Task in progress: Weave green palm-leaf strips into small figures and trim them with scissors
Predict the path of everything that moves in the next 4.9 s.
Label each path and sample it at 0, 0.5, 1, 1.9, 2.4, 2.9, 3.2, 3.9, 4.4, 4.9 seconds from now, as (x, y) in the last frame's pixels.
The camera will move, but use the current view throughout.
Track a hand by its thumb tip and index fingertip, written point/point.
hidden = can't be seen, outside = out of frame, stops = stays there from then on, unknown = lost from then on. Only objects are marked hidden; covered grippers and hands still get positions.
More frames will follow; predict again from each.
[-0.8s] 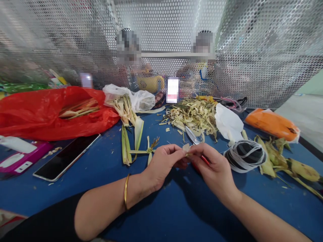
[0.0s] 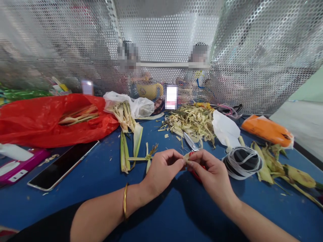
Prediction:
left hand: (188, 161)/(186, 164) (189, 161)/(186, 163) (188, 160)/(186, 163) (189, 159)/(186, 163) (188, 160)/(186, 161) (188, 160)/(188, 162) (189, 164)/(188, 165) (187, 159)/(188, 165) (194, 166)/(190, 172) (190, 162)/(187, 168)
right hand: (188, 161)/(189, 164) (190, 160)/(188, 161) (189, 161)/(188, 165) (190, 158)/(192, 156) (190, 160)/(188, 163) (191, 160)/(190, 158) (191, 160)/(190, 157) (189, 159)/(190, 164) (189, 160)/(190, 167) (196, 158)/(195, 162)

